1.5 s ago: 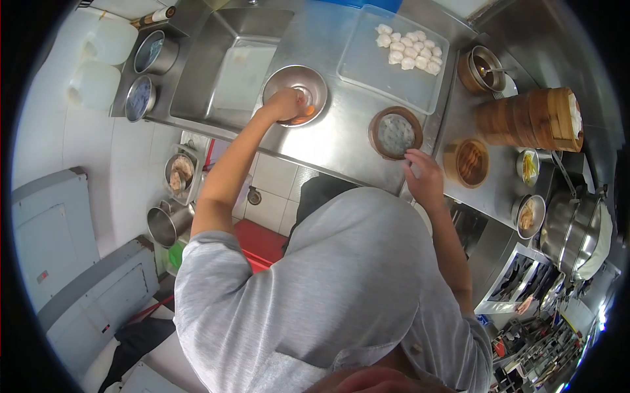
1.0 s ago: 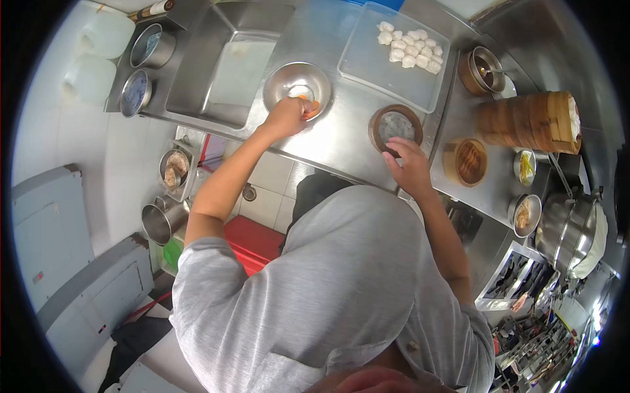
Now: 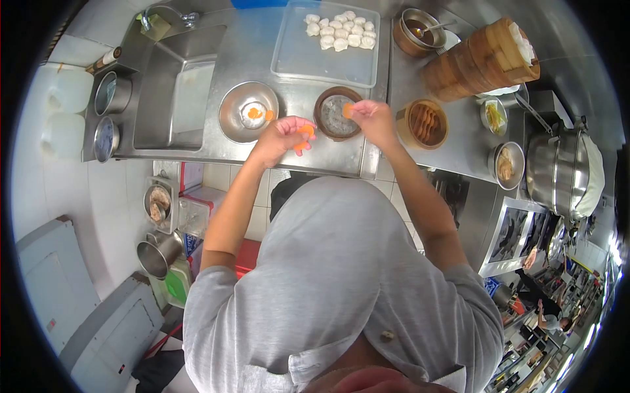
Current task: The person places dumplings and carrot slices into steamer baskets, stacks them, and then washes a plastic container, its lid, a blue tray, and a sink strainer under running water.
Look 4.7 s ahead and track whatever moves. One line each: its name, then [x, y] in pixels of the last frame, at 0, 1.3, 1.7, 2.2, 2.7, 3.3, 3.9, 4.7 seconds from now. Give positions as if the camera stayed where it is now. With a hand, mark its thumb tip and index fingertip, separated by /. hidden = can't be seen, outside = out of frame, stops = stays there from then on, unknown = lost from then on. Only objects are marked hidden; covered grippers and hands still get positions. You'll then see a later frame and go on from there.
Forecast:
carrot slice: [307, 131] [350, 118] stops
carrot slice: hidden [317, 145] [320, 139] [321, 146] [337, 121] stops
carrot slice: hidden hidden hidden hidden hidden hidden [299, 92] [404, 121]
left hand: [308, 135]/[313, 128] [317, 143]/[323, 128] [317, 139]/[321, 123] [314, 140]/[317, 126] [250, 114]/[248, 106] [269, 118]/[265, 113] [293, 93]/[289, 93] [302, 100]/[306, 106]
right hand: [349, 113]/[350, 111] [355, 115]/[356, 112] [325, 146]/[331, 139] [329, 148]/[333, 144] [340, 117]/[343, 116] [344, 129]/[350, 128] [328, 105]/[329, 99] [408, 124]/[407, 126]

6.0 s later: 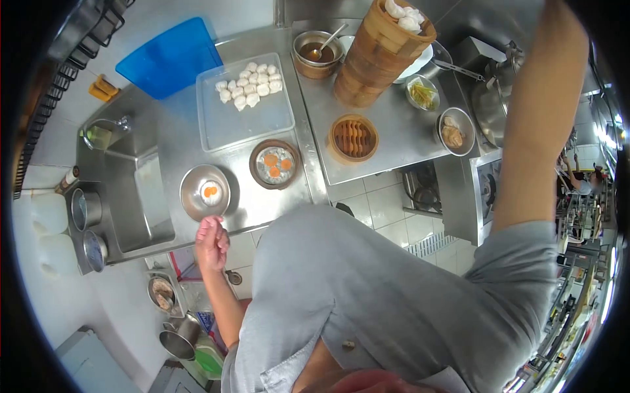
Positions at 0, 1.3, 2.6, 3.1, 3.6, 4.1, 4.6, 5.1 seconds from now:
carrot slice: hidden [313, 181] [354, 129] stops
carrot slice: hidden hidden hidden hidden [297, 196] [348, 152] [361, 143] [361, 143]
carrot slice: hidden hidden hidden hidden [315, 178] [340, 173] [361, 169] [380, 166]
carrot slice: hidden hidden hidden hidden [283, 189] [339, 142] [343, 136] [346, 131]

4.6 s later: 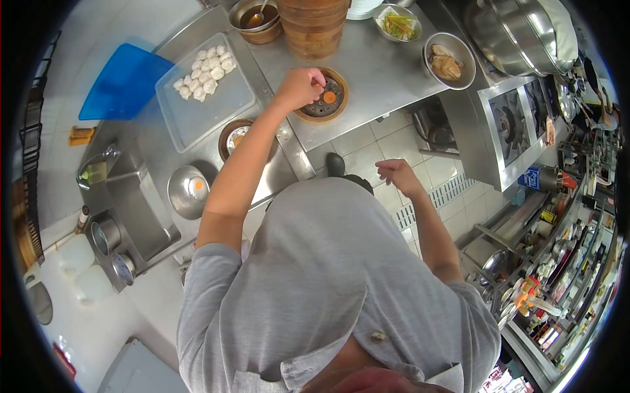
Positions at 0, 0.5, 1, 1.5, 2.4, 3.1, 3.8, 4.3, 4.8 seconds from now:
steel mixing bowl: [189, 192] [189, 192] [189, 192] [189, 192] [189, 192] [130, 216] [176, 183] stops
carrot slice: [329, 129] [353, 119] [331, 109] [311, 101] stops
carrot slice: [290, 100] [292, 93] [211, 164] [196, 186] hidden hidden hidden hidden hidden
white dumpling: hidden hidden hidden hidden hidden hidden [201, 92] [202, 92] [199, 105]
left hand: [319, 90]/[321, 86] [288, 92]/[290, 85] [205, 163]/[203, 156] [193, 187]/[190, 184] [295, 303]/[292, 303] [304, 292]/[301, 291] [188, 116]/[179, 109] [196, 106]/[194, 103] [194, 116]/[190, 111]
right hand: [380, 173]/[378, 167] [361, 121]/[362, 118] [314, 100]/[311, 95] [333, 116]/[331, 110] [207, 196]/[202, 194] [128, 224]/[136, 218] [222, 112]/[228, 104] [204, 99]/[207, 84] [205, 109]/[198, 99]

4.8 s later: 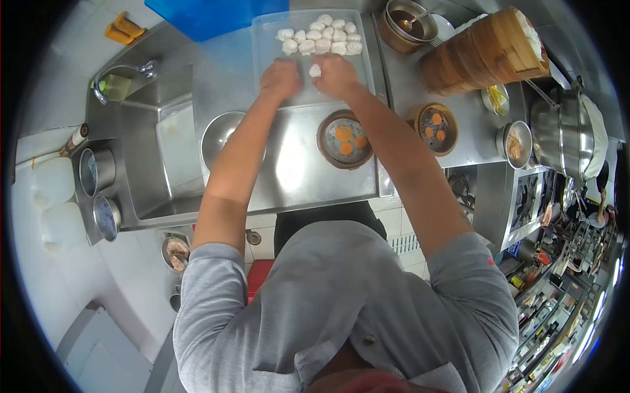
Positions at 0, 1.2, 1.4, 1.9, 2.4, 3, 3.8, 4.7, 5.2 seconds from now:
perforated metal steamer liner: [346, 140] [346, 140] [346, 140] [346, 140] [347, 140] [349, 138] [409, 133] [426, 151] [405, 145]
perforated metal steamer liner: hidden hidden hidden hidden hidden hidden [359, 146] [412, 129] hidden
carrot slice: [344, 134] [344, 134] [344, 134] [344, 134] [344, 134] [353, 130] [414, 123] [431, 139] [409, 133]
carrot slice: [345, 148] [345, 148] [345, 148] [345, 148] [345, 148] [345, 143] [403, 136] [419, 148] [397, 144]
white dumpling: [315, 71] [361, 143] [360, 143] [362, 145] [363, 147] [366, 143] [419, 139] [433, 154] [410, 148]
white dumpling: hidden [327, 127] [309, 145] [311, 176] [310, 183] [318, 177] hidden hidden hidden
left hand: [298, 79]/[291, 70] [327, 139]/[326, 108] [311, 152]/[304, 122] [315, 183]/[304, 155] [317, 191]/[302, 163] [325, 186]/[310, 158] [354, 152]/[351, 137] [403, 114]/[401, 107] unknown
right hand: [320, 79]/[316, 63] [368, 151]/[364, 136] [365, 141]/[363, 127] [353, 129]/[346, 120] [351, 126]/[348, 124] [363, 120]/[358, 121] [429, 120]/[422, 120] [446, 134]/[442, 136] unknown

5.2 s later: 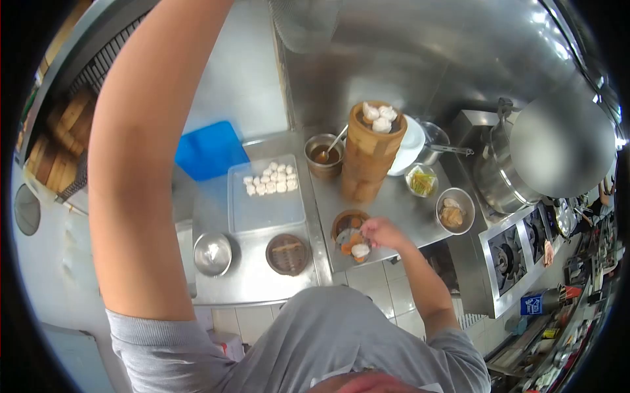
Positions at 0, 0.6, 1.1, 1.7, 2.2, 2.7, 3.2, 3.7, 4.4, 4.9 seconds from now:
perforated metal steamer liner: [321, 247] [298, 245] [285, 256] stops
carrot slice: [321, 237] [300, 237] [284, 250] [284, 248] [284, 248] [284, 248] [284, 248] [284, 248] [284, 248] hidden
carrot slice: [314, 247] [293, 247] hidden hidden hidden hidden hidden hidden hidden hidden
white dumpling: [326, 248] [304, 247] [290, 263] [289, 259] [293, 257] stops
white dumpling: hidden hidden [258, 262] [277, 260] stops
white dumpling: hidden hidden [283, 189] [283, 189] [283, 189] [283, 189] [286, 185] [279, 207] [346, 226] [361, 233]
white dumpling: hidden hidden [245, 194] [245, 194] [245, 194] [245, 194] hidden hidden [280, 241] [281, 244]

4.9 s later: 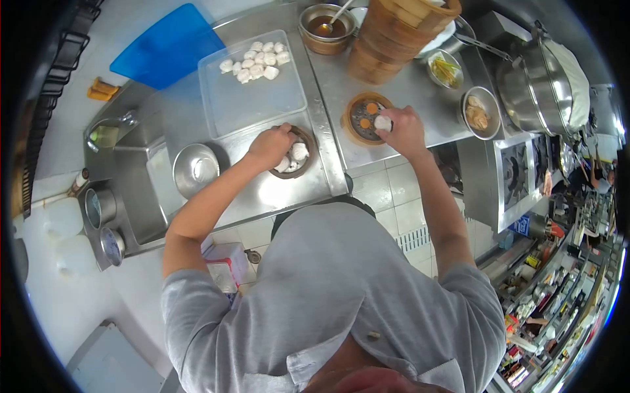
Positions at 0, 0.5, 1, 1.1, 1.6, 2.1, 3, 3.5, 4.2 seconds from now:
white dumpling: [271, 73] [273, 72] [276, 82] [302, 81] hidden hidden hidden [374, 107] [374, 107]
white dumpling: hidden hidden hidden hidden hidden hidden [273, 67] [258, 69] [277, 82]
left hand: [281, 148]/[285, 142] [266, 77]/[269, 66] [278, 91]/[270, 83] [300, 93]/[291, 83] [381, 113]/[381, 97] [380, 130]/[388, 115] [380, 124]/[386, 110] [251, 75]/[245, 61] [277, 89]/[280, 78]
right hand: [381, 131]/[383, 115] [399, 146]/[410, 127] [407, 158]/[417, 145] [403, 150]/[411, 135] [393, 131]/[396, 117] [394, 128]/[395, 121] [426, 134]/[430, 133] [409, 221]/[416, 211] [408, 200]/[413, 191]

